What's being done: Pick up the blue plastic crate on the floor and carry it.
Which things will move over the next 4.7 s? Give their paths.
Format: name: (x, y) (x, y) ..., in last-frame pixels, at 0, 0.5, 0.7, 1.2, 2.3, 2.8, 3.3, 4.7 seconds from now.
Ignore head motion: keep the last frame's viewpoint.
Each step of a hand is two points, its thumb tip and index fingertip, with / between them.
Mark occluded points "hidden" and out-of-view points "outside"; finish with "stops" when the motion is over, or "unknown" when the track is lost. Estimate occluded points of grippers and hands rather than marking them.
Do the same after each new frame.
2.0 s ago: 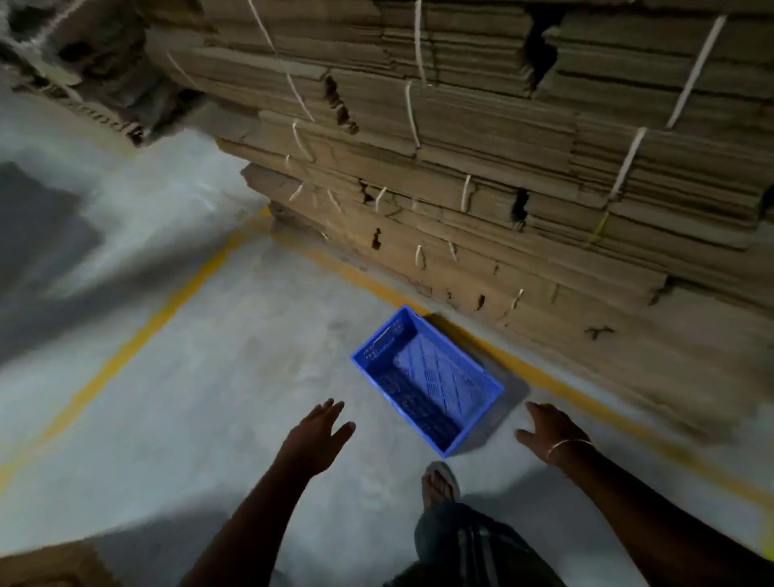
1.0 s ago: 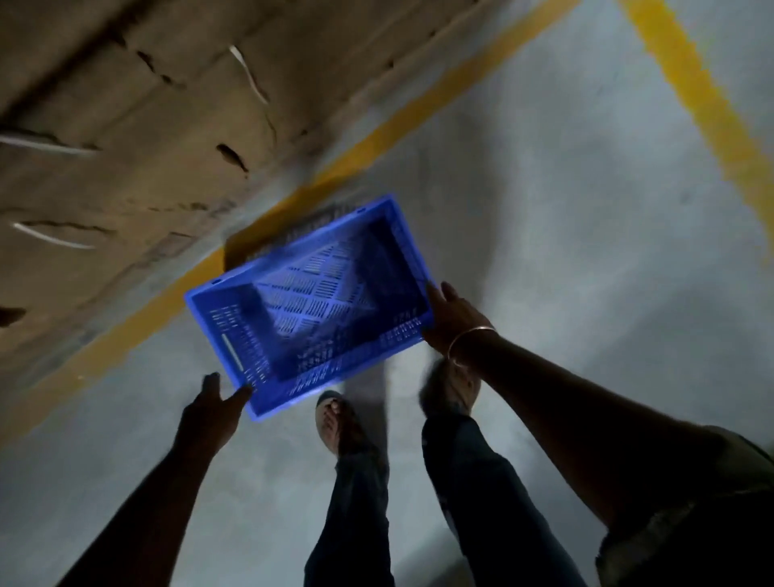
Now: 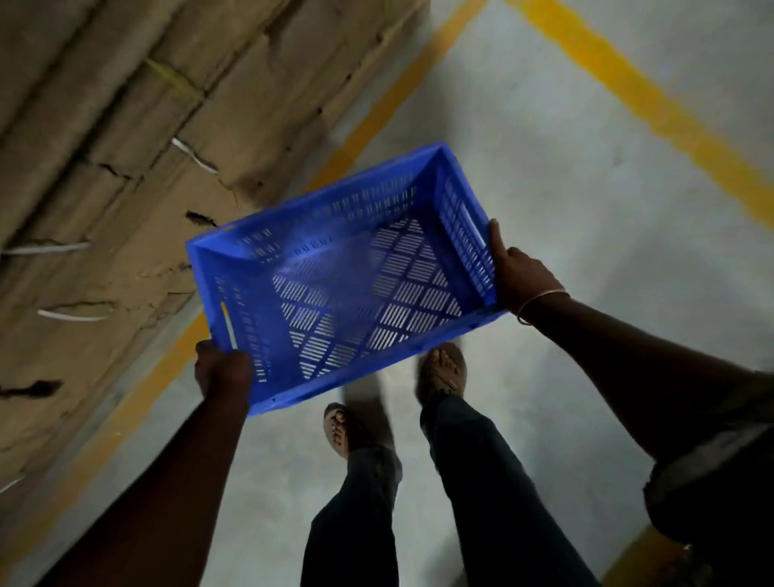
blue plastic crate with slotted bottom: (347, 281) (504, 152) (572, 93) outside outside outside outside outside
left hand: (239, 358)/(224, 354) (109, 221)/(98, 202) outside unknown
right hand: (496, 281)/(494, 219) outside outside unknown

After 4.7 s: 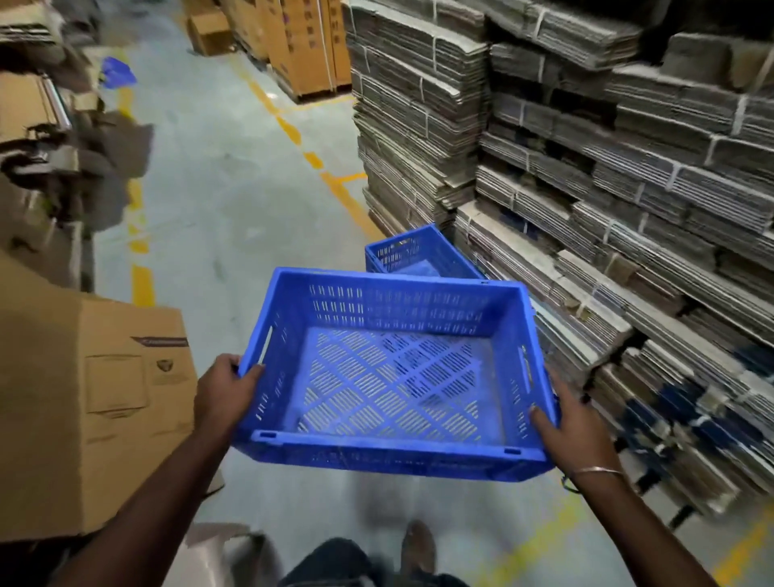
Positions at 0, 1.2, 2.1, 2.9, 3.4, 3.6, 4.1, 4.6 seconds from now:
blue plastic crate with slotted bottom: (397, 375) (407, 218) (429, 229) (435, 239) (434, 240) (431, 239) (423, 229) (416, 239)
left hand: (260, 367)/(247, 375) (351, 184)/(345, 188) (390, 199)/(390, 196) (367, 212)/(379, 216) (366, 210)/(384, 208) (368, 210)/(382, 202) (372, 216)/(381, 215) (355, 229)/(373, 220)
right hand: (531, 416)/(545, 370) (460, 266)/(479, 255) (440, 278)/(465, 285) (444, 296)/(446, 300) (440, 300)/(446, 304) (439, 298)/(449, 304) (421, 278)/(427, 290) (399, 273)/(425, 279)

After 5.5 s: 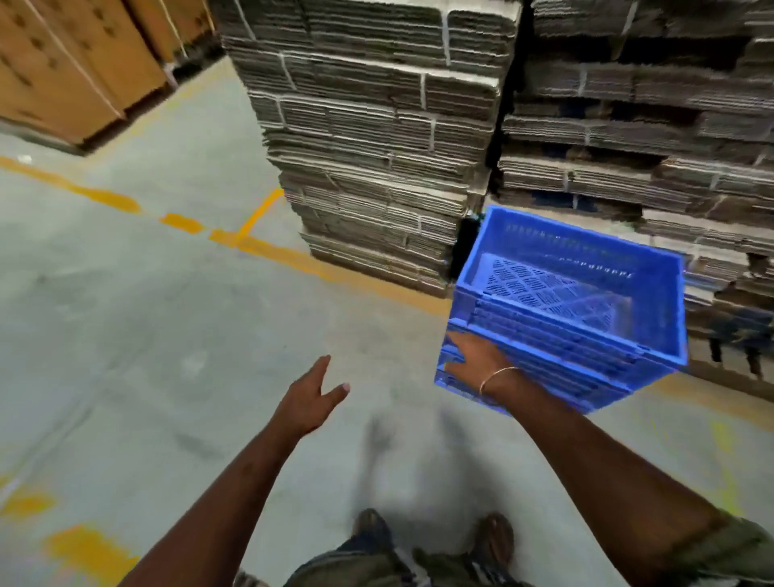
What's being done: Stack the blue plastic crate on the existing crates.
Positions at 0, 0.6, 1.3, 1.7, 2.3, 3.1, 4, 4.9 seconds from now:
left hand: (346, 383)/(326, 355) (111, 404)/(93, 392) outside outside outside outside outside outside
right hand: (444, 366)/(447, 335) (223, 342)/(220, 316) (57, 259)/(51, 248) outside outside outside outside outside

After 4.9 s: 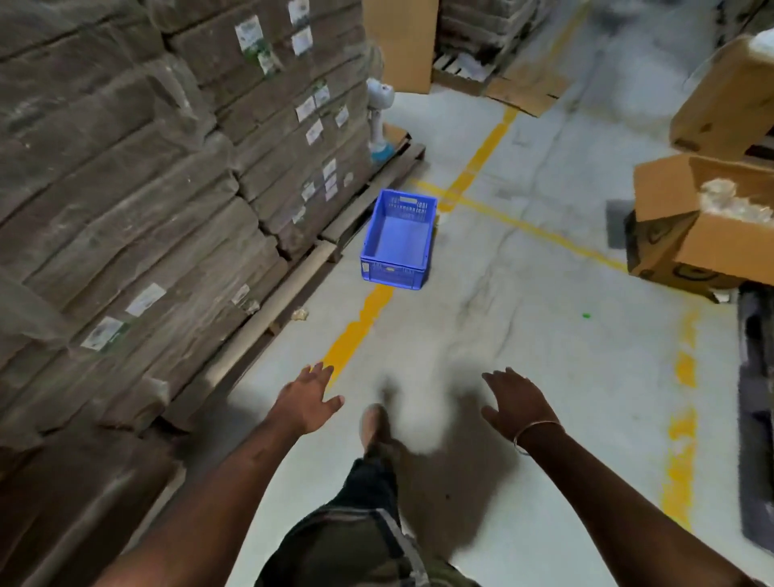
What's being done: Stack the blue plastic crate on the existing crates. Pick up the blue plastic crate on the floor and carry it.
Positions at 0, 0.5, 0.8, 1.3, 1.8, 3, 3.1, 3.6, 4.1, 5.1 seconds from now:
blue plastic crate with solid bottom: (400, 238) (400, 238) (400, 238) (400, 238) (399, 229) (393, 305) (392, 309) (387, 327) (375, 323) outside
left hand: (341, 397)/(328, 365) (370, 257)/(359, 247) (374, 229)/(367, 224) (409, 231)/(396, 235) (388, 290)/(378, 289) (375, 319)/(367, 324) (375, 323)/(367, 328) (350, 329)/(347, 337) (380, 344)/(377, 362) outside
right hand: (484, 409)/(487, 376) (460, 247)/(460, 231) (446, 203)/(445, 196) (434, 215)/(429, 214) (412, 265)/(411, 256) (436, 275)/(433, 260) (439, 272)/(439, 255) (431, 266)/(426, 265) (440, 233)/(425, 224) (297, 422)/(232, 426)

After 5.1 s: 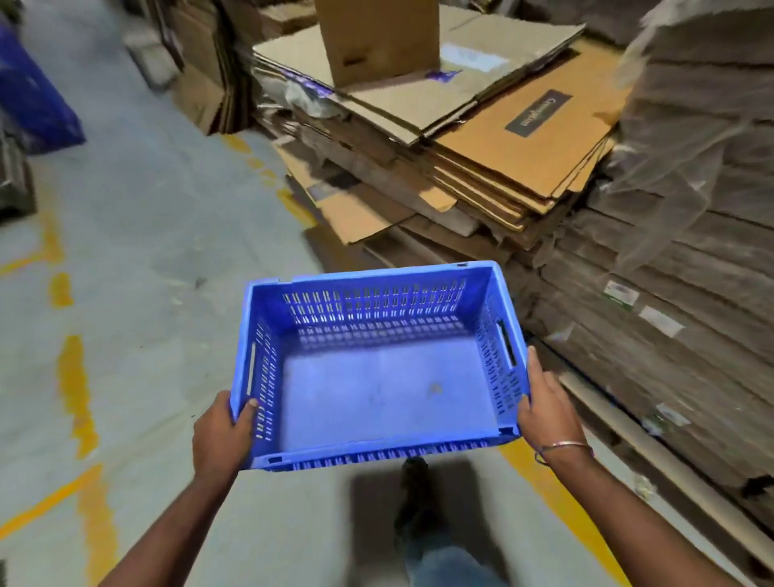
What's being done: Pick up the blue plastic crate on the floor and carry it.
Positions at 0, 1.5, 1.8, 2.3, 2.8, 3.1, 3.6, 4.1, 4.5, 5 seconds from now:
blue plastic crate with solid bottom: (381, 367) (93, 124) (56, 88) (5, 57) outside outside outside outside outside outside
left hand: (249, 400)/(241, 405) (24, 165)/(19, 168) outside outside outside outside outside outside outside outside
right hand: (529, 400)/(535, 348) (182, 122)/(176, 100) (142, 88)/(134, 70) (89, 61)/(83, 43) (71, 39)/(65, 22) (62, 24)/(57, 9) (55, 5)/outside outside outside outside

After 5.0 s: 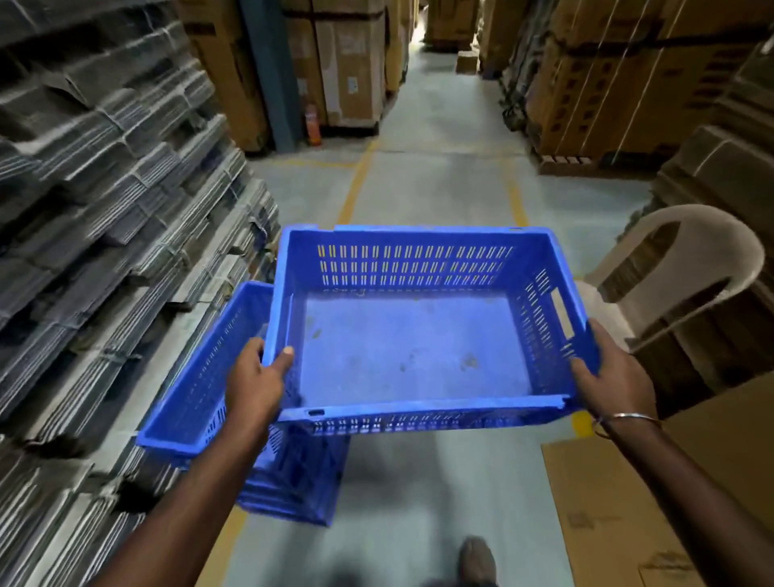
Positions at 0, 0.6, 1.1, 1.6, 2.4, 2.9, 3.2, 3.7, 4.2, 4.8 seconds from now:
blue plastic crate with solid bottom: (426, 332) (333, 242) (234, 271) (221, 302) (238, 303) stops
left hand: (289, 350)/(281, 357) (241, 301)/(237, 310) (157, 358)/(150, 358) (177, 409)/(168, 411) (195, 412)/(188, 422) (208, 412)/(203, 418) (203, 422)/(188, 424) (212, 409)/(171, 416) (238, 388)/(191, 387) (238, 380)/(200, 388)
right hand: (579, 361)/(591, 322) (425, 210)/(420, 190) (308, 213)/(296, 200) (283, 242)/(262, 230) (300, 245)/(280, 230) (304, 245)/(287, 230) (308, 247)/(288, 231) (311, 251)/(292, 230) (314, 248)/(296, 231) (317, 251)/(302, 233)

